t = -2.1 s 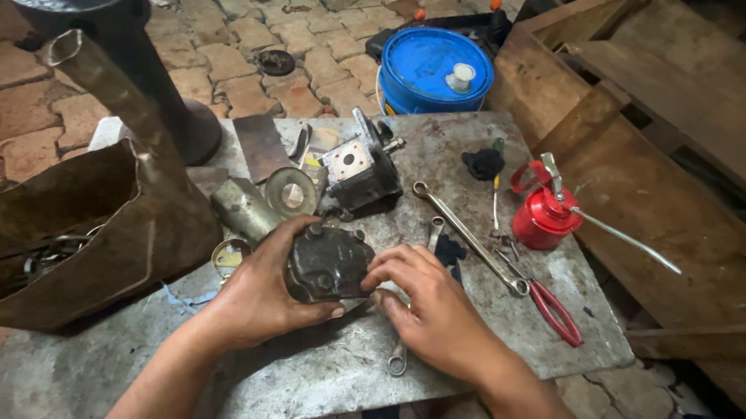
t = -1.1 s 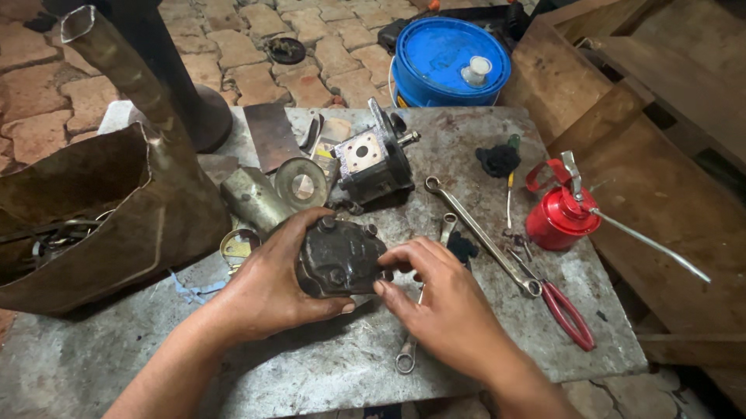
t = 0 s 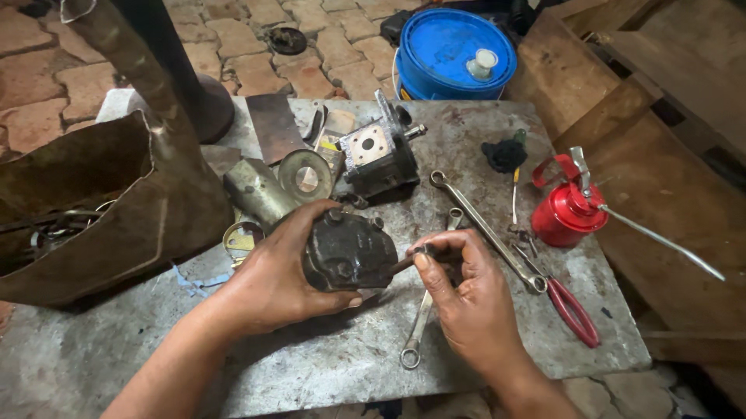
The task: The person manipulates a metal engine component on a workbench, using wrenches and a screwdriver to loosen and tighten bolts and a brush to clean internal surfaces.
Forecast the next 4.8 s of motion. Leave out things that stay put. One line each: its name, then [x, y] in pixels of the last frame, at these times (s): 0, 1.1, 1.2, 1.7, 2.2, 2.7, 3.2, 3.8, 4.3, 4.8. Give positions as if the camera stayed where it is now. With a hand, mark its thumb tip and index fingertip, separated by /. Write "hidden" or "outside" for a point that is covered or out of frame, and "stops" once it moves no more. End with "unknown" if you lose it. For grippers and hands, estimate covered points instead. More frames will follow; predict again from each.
long steel bolt: [407, 262] [479, 300] stops
right hand: [419, 263]/[422, 251] [492, 260]/[499, 255] [505, 251]/[511, 246] [406, 280]/[412, 266] [340, 285]/[347, 262] [339, 289]/[353, 268] [342, 290]/[343, 268] [337, 289]/[351, 260] [338, 287]/[355, 268] [347, 292]/[343, 266]

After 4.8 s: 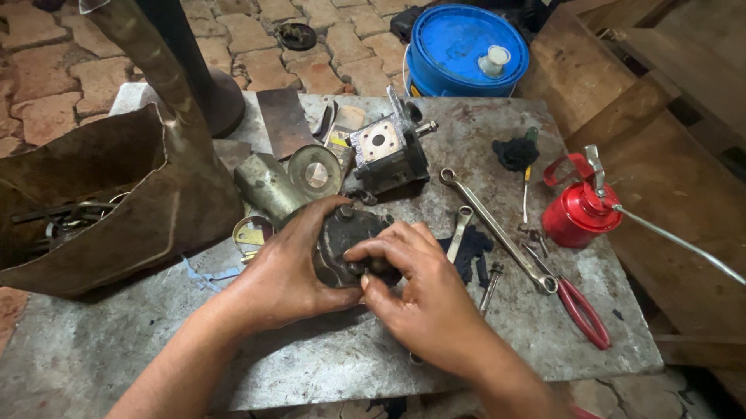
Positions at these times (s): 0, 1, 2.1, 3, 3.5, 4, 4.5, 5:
right hand: [360, 284]/[357, 258] [357, 278]/[363, 256] [354, 280]/[361, 259] [354, 280]/[370, 253] [360, 284]/[360, 263] [354, 277]/[372, 254] [357, 279]/[364, 259] [355, 283]/[367, 259]

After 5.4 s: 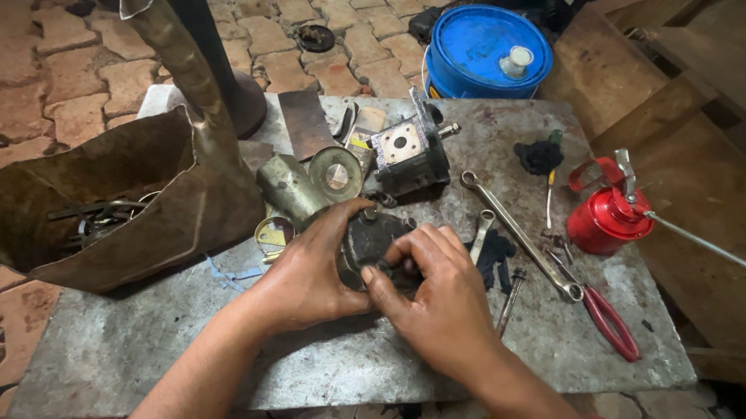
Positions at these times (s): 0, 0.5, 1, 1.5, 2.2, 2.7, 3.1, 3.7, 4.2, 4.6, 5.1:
long steel bolt: [380, 268] [382, 271] [384, 281] [378, 270] [379, 266] [390, 257] [518, 287] [519, 303] stops
left hand: [376, 298]/[366, 201] [377, 298]/[367, 202] [377, 301]/[366, 200] [378, 301]/[366, 200] [381, 301]/[364, 198] [380, 300]/[364, 196] [384, 299]/[366, 197] [380, 302]/[365, 199] [384, 307]/[353, 187] stops
right hand: [375, 278]/[389, 257] [382, 286]/[384, 260] [380, 290]/[377, 269] [377, 287]/[383, 256] [382, 285]/[382, 257] [404, 257]/[401, 235] [517, 242]/[517, 233] [509, 246]/[512, 240] [368, 226]/[377, 215] stops

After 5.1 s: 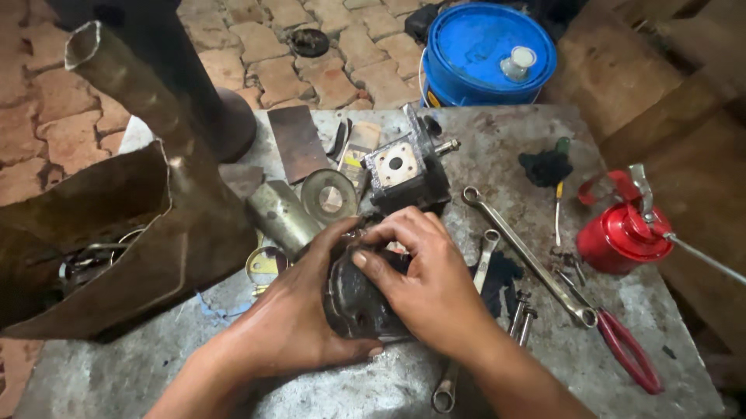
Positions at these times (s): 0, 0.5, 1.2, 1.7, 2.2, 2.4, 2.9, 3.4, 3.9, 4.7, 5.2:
right hand: [360, 262]/[368, 247] [358, 259]/[368, 244] [357, 260]/[371, 246] [360, 261]/[365, 247] [367, 266]/[366, 245] [359, 260]/[372, 247] [364, 268]/[364, 248] [364, 263]/[372, 246] [371, 270]/[363, 245] [366, 266]/[362, 247] [377, 263]/[373, 246]

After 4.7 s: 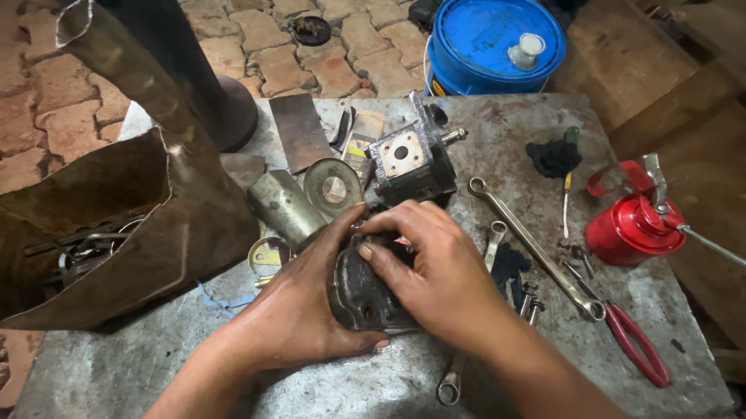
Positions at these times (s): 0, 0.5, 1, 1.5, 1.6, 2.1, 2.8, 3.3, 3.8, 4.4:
long steel bolt: [360, 240] [369, 239] [367, 246] [363, 237] [363, 243] [368, 240] [375, 235] [399, 222] [536, 320] [527, 325]
left hand: [379, 346]/[352, 204] [378, 347]/[351, 205] [377, 347]/[349, 202] [376, 345]/[350, 202] [378, 345]/[350, 202] [376, 345]/[353, 203] [376, 345]/[348, 199] [376, 346]/[354, 202] [377, 339]/[365, 219] [385, 328]/[367, 224]
right hand: [370, 257]/[366, 238] [381, 255]/[378, 237] [378, 259]/[372, 239] [368, 259]/[370, 233] [373, 257]/[370, 236] [367, 262]/[361, 230] [374, 245]/[375, 225] [433, 198]/[428, 191] [508, 268]/[526, 266] [526, 261]/[544, 255]

